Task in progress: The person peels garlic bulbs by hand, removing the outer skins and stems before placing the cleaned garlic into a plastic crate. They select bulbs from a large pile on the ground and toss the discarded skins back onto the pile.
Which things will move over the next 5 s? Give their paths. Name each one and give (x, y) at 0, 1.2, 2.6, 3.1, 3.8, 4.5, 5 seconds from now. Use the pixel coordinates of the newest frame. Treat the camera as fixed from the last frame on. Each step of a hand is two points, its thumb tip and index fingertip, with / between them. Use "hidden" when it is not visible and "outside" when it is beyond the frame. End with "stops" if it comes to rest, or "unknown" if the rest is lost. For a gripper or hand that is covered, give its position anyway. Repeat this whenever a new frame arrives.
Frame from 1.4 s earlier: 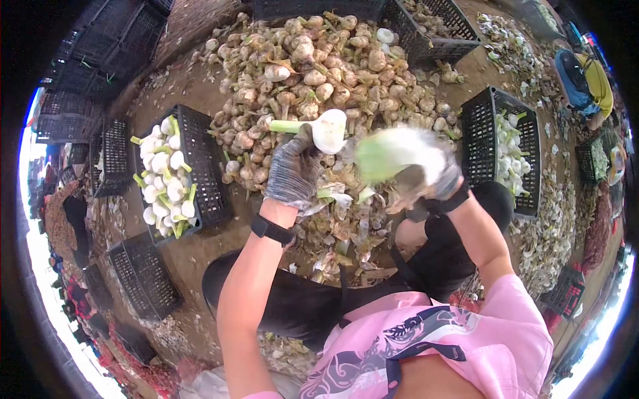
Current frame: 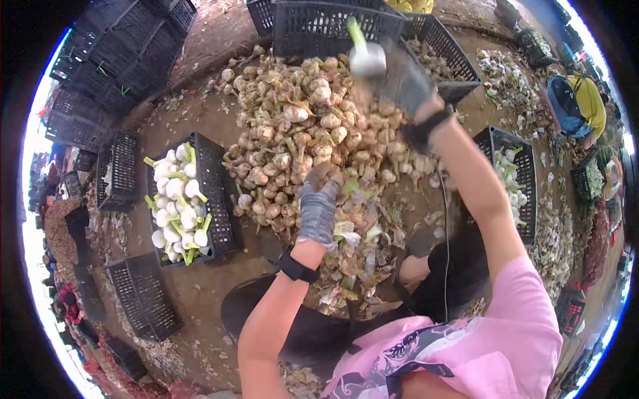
garlic bulb with green stem: hidden hidden (370, 187) (377, 186) (355, 184) (342, 179) (370, 153)
left hand: (339, 177)/(327, 165) (352, 186)/(335, 168) (367, 191)/(362, 174) (349, 182)/(355, 169) (336, 175)/(341, 168) (324, 176)/(336, 169) (338, 176)/(332, 170)
right hand: (378, 59)/(362, 57) (368, 163)/(366, 149) (394, 193)/(390, 177) (419, 167)/(406, 169) (403, 221)/(385, 213) (408, 202)/(391, 191) (377, 136)/(365, 144)

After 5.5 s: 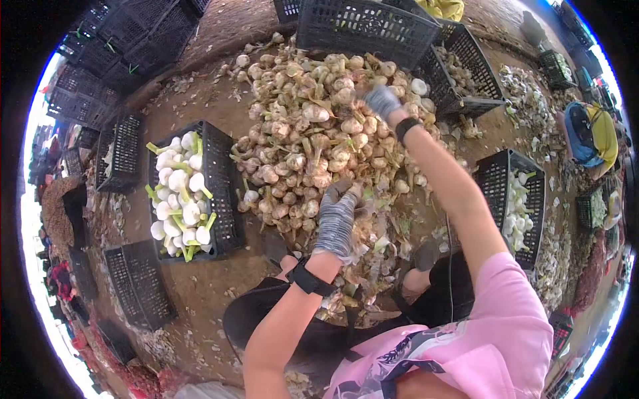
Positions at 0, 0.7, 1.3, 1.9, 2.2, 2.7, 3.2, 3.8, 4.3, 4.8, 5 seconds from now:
garlic bulb with green stem: hidden (373, 179) (387, 191) (382, 192) (377, 196) (395, 221) (350, 185) (356, 191) (398, 109) hidden hidden
left hand: (356, 187)/(351, 181) (388, 201)/(371, 163) (391, 204)/(381, 182) (368, 192)/(361, 180) (371, 194)/(367, 186) (383, 209)/(387, 197) (331, 181)/(342, 178) (338, 185)/(342, 182) (352, 187)/(346, 179) (355, 193)/(356, 185) (363, 197)/(363, 190)
right hand: (361, 98)/(364, 93) (404, 182)/(393, 164) (409, 201)/(402, 190) (404, 207)/(401, 188) (396, 217)/(395, 197) (432, 187)/(408, 187) (449, 229)/(427, 219) (426, 178)/(406, 169) (406, 98)/(389, 99) (428, 170)/(421, 162) (409, 232)/(409, 222)

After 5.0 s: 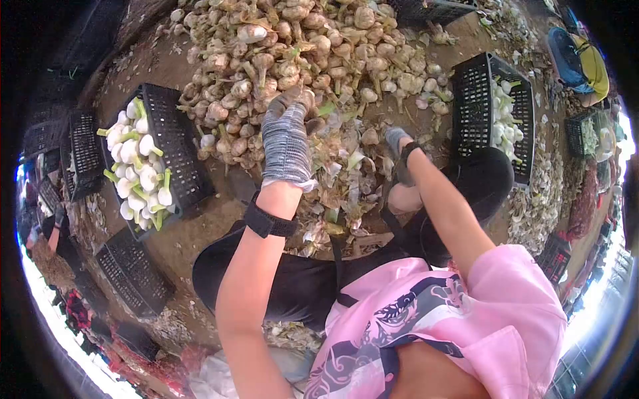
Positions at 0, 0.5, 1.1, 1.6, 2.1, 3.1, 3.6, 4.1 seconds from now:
garlic bulb with green stem: hidden hidden (345, 100) (324, 119) (341, 109) (330, 101) hidden hidden
left hand: (305, 97)/(304, 90) (321, 107)/(323, 102) (351, 112)/(343, 81) (297, 92)/(314, 105) (346, 105)/(339, 94) (306, 96)/(306, 93) (291, 89)/(288, 82) (296, 93)/(296, 88)
right hand: (384, 143)/(382, 133) (370, 129)/(370, 129) (369, 108)/(366, 99) (363, 137)/(356, 125) (378, 114)/(368, 99) (353, 97)/(339, 81) outside (317, 47)/(317, 40)

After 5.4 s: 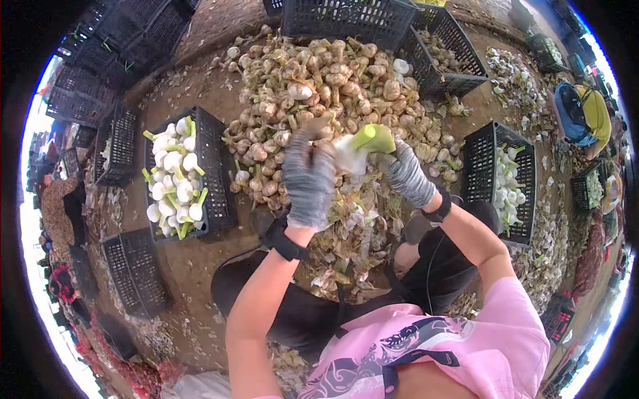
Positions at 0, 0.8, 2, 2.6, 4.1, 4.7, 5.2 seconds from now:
garlic bulb with green stem: (351, 151) (360, 158) (342, 143) (350, 121) hidden hidden hidden
garlic bulb with green stem: hidden hidden hidden hidden (358, 141) (344, 159) (362, 155)
left hand: (332, 140)/(329, 130) (333, 150)/(334, 138) (314, 138)/(313, 132) (327, 137)/(316, 126) (370, 157)/(356, 128) (330, 131)/(341, 148) (361, 152)/(359, 145)
right hand: (372, 159)/(369, 142) (373, 171)/(367, 164) (406, 168)/(398, 153) (353, 97)/(343, 105) (377, 138)/(372, 133) (367, 172)/(364, 163) (391, 139)/(383, 131)

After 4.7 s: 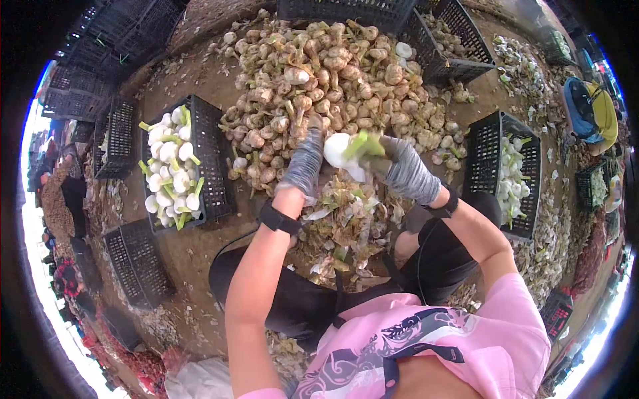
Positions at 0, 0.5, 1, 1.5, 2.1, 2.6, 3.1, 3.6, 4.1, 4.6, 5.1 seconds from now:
garlic bulb with green stem: (339, 150) (358, 145) (333, 123) (353, 131) (362, 140) (412, 155) hidden hidden hidden hidden hidden
garlic bulb with green stem: hidden hidden hidden hidden hidden hidden hidden (356, 98) (369, 140) (365, 142) (366, 147)
left hand: (325, 120)/(337, 137) (357, 142)/(356, 134) (316, 126)/(319, 120) (330, 132)/(338, 131) (339, 136)/(346, 133) (388, 168)/(386, 155) (374, 174)/(374, 167) (324, 148)/(299, 123) (382, 161)/(367, 125) (358, 136)/(374, 140) (359, 137)/(354, 132)
right hand: (363, 164)/(361, 154) (390, 128)/(382, 119) (407, 180)/(390, 161) (363, 159)/(371, 130) (380, 142)/(385, 125) (427, 142)/(409, 142) (383, 112)/(373, 113) (344, 110)/(342, 106) (397, 134)/(386, 124) (389, 146)/(383, 133) (386, 154)/(380, 139)

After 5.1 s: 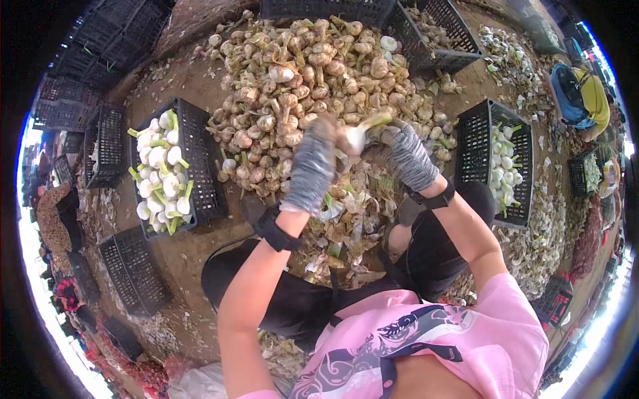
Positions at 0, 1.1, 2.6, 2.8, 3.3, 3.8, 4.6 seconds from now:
garlic bulb with green stem: (351, 139) (352, 123) hidden hidden hidden hidden hidden
left hand: (343, 129)/(339, 125) (344, 133)/(341, 123) (362, 184)/(362, 174) (354, 179)/(353, 168) (355, 157)/(340, 114) (359, 151)/(347, 122) (322, 122)/(332, 125)
right hand: (372, 145)/(366, 130) (370, 148)/(366, 130) (355, 137)/(354, 138) (347, 144)/(351, 142) (376, 144)/(367, 123) (374, 129)/(369, 124) (371, 148)/(365, 136)

